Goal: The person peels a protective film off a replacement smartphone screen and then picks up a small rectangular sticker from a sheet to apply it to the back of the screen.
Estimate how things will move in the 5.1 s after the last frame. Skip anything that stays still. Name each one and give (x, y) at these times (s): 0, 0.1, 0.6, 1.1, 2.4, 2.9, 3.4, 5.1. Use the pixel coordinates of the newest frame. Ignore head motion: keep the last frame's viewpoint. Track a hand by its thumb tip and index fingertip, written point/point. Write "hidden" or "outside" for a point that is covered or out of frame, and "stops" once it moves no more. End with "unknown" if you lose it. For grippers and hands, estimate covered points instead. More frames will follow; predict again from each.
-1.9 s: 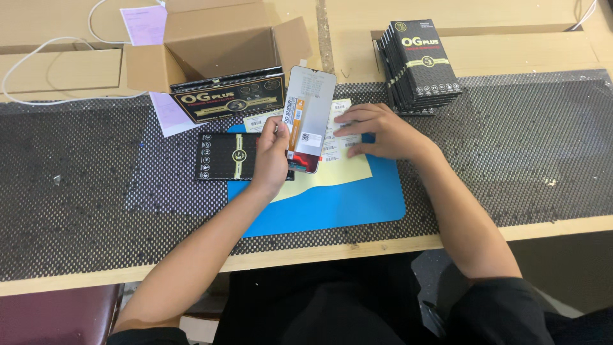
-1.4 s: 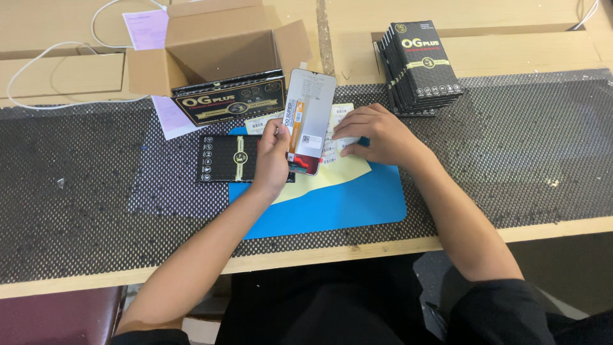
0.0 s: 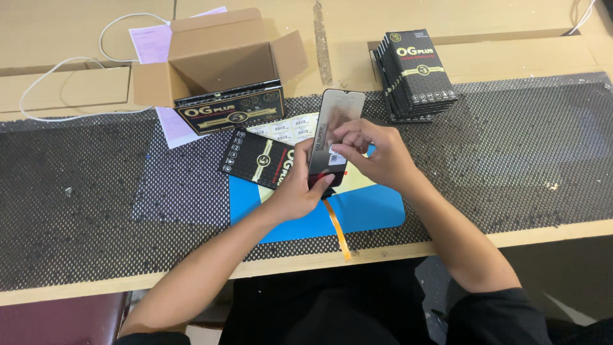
phone screen with silver back and orange flex cable: (335, 137) (336, 137) (334, 135) (340, 131) (365, 97) hidden hidden hidden
black OG Plus sleeve: (268, 162) (268, 162) (268, 162) (268, 162) (290, 153) (302, 158) (240, 69) hidden
small white barcode sticker: (336, 149) (335, 148) (337, 146) (343, 140) (353, 110) hidden hidden hidden
left hand: (331, 177)/(323, 146) (332, 178)/(323, 148) (332, 174)/(318, 146) (328, 169)/(325, 138) (330, 169)/(294, 110) (321, 161)/(291, 111) (209, 91)/(214, 74) (456, 328)/(498, 320)
right hand: (337, 149)/(337, 135) (336, 148)/(341, 133) (331, 146)/(353, 117) (353, 142)/(343, 115) (368, 116)/(416, 66) (333, 146)/(330, 127) (349, 133)/(342, 117) (336, 143)/(331, 144)

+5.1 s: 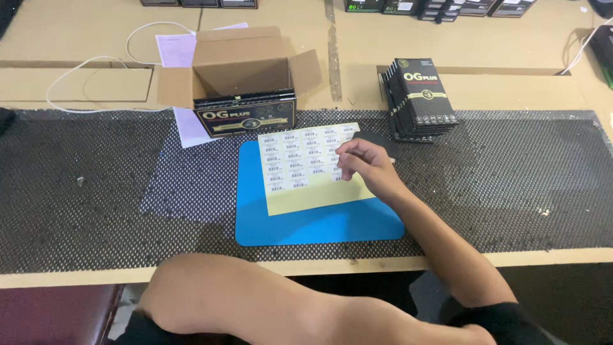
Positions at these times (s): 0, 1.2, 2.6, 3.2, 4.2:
black OG Plus sleeve: (425, 91) (439, 87) (315, 148) (301, 137) (271, 144)
black phone screen: hidden hidden hidden (376, 119) (351, 153)
clear OG Plus protective film: hidden hidden hidden (376, 119) (351, 153)
left hand: (451, 333)/(491, 327) (317, 167)/(307, 167) (321, 171)/(327, 128) (307, 164)/(308, 121) (343, 196)/(344, 164)
right hand: (342, 155)/(338, 156) (395, 130)/(413, 98) (360, 142)/(351, 137) (411, 108)/(402, 115) (392, 115)/(387, 113)

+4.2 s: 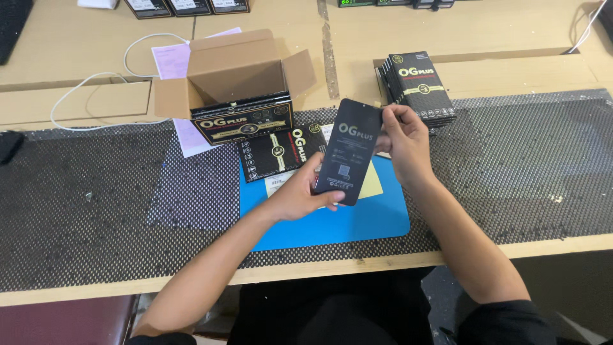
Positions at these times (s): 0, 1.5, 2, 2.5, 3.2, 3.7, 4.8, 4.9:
black phone screen: (349, 152) (301, 107) (305, 108) (313, 112) (316, 114) (316, 115) (310, 113) (310, 112)
clear OG Plus protective film: (349, 152) (353, 136) (364, 140) (361, 142) (362, 145) (360, 146) (354, 144) (355, 144)
left hand: (343, 197)/(343, 165) (320, 161)/(290, 121) (321, 166)/(288, 118) (323, 166)/(297, 118) (326, 168)/(302, 125) (326, 167)/(303, 126) (322, 164)/(300, 125) (322, 164)/(300, 125)
right hand: (388, 111)/(383, 109) (400, 120)/(400, 123) (414, 117)/(410, 118) (411, 119)/(406, 120) (408, 120)/(404, 121) (402, 120)/(400, 121) (399, 121)/(395, 123) (399, 122)/(395, 123)

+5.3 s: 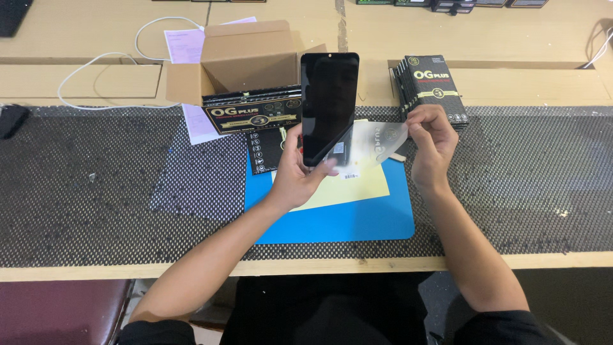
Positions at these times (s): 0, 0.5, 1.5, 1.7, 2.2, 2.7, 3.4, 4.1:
black phone screen: (329, 109) (338, 118) (346, 130) stops
clear OG Plus protective film: (368, 145) (371, 161) (376, 174) stops
left hand: (337, 163)/(318, 122) (338, 174)/(325, 131) (331, 191)/(326, 149) (336, 186)/(330, 143) (331, 183)/(324, 144) (342, 184)/(334, 134) stops
right hand: (414, 123)/(409, 124) (412, 134)/(409, 134) (407, 144)/(404, 143) stops

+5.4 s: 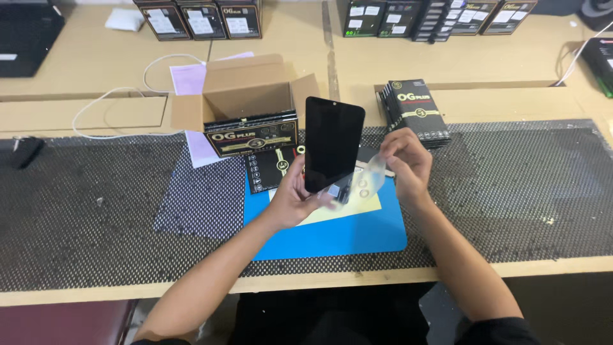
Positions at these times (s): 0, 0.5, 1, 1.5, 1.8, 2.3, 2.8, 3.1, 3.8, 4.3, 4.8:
black phone screen: (332, 147) (332, 148) (335, 147) (337, 149) (334, 147) (331, 146) (326, 138) (317, 129) (324, 139) (326, 141) (329, 143)
clear OG Plus protective film: (362, 183) (358, 186) (361, 189) (361, 188) (361, 186) (361, 184) (359, 174) (364, 162) (364, 166) stops
left hand: (332, 195)/(324, 155) (329, 194)/(322, 155) (332, 197)/(324, 158) (333, 199)/(326, 161) (332, 198)/(324, 159) (332, 197)/(324, 157) (320, 185)/(310, 152) (327, 181)/(305, 138) (330, 186)/(312, 147) (335, 190)/(317, 153) (333, 191)/(316, 155)
right hand: (386, 158)/(384, 157) (384, 161)/(382, 160) (387, 160)/(384, 159) (386, 161)/(383, 159) (387, 159)/(385, 157) (390, 160)/(387, 158) (394, 157)/(390, 155) (412, 147)/(409, 148) (406, 150)/(403, 150) (401, 152)/(398, 151) (402, 152)/(399, 152)

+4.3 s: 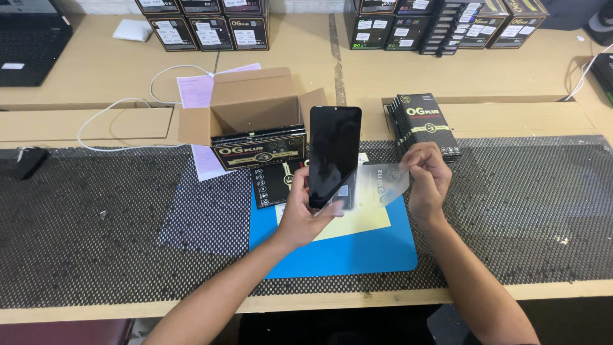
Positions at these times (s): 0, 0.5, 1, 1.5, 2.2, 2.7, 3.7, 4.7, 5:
black phone screen: (334, 157) (337, 159) (337, 159) (335, 158) (330, 154) (331, 150) (305, 133) (308, 135) (315, 138)
clear OG Plus protective film: (373, 185) (373, 186) (371, 187) (370, 186) (371, 184) (375, 184) (303, 230) (307, 228) (313, 228)
left hand: (343, 208)/(324, 170) (341, 208)/(323, 172) (344, 210)/(327, 171) (339, 205)/(323, 169) (340, 205)/(317, 160) (335, 203)/(312, 156) (333, 205)/(303, 166) (333, 198)/(309, 165) (333, 196)/(311, 165)
right hand: (411, 169)/(408, 169) (411, 169)/(408, 169) (408, 172)/(404, 171) (410, 172)/(405, 171) (414, 170)/(412, 168) (423, 164)/(423, 164) (319, 286)/(303, 285) (313, 279)/(309, 280) (316, 273)/(317, 278)

